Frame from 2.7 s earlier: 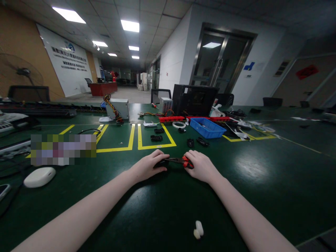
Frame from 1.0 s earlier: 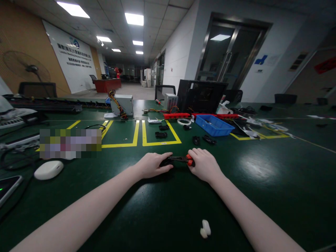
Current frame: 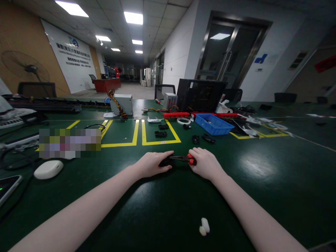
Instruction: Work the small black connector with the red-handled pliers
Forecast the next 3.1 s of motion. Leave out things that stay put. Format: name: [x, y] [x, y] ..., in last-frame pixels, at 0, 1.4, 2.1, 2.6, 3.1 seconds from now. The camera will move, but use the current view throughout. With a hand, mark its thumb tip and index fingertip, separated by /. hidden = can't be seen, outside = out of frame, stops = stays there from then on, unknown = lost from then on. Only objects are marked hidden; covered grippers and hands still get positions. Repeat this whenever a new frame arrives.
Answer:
right hand: [192, 161]/[190, 159] [190, 159]/[184, 153] [182, 160]/[187, 155] [184, 160]/[189, 157] [184, 159]/[189, 157]

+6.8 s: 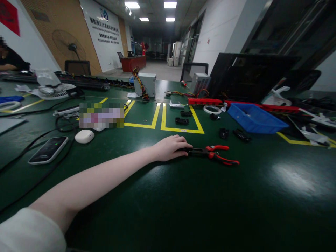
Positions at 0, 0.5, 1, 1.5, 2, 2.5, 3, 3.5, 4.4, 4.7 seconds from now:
small black connector: [185, 150] [185, 150] [185, 149] [183, 147] [182, 143] [181, 143] [181, 144] [182, 145] [184, 144] [185, 143]
left hand: [187, 154]/[194, 148] [187, 154]/[193, 148] [187, 154]/[191, 148] [187, 153]/[191, 146] [187, 149]/[190, 142] [186, 149]/[189, 143] [186, 149]/[190, 143] [186, 149]/[192, 143] [187, 147]/[195, 141] [187, 145]/[196, 139]

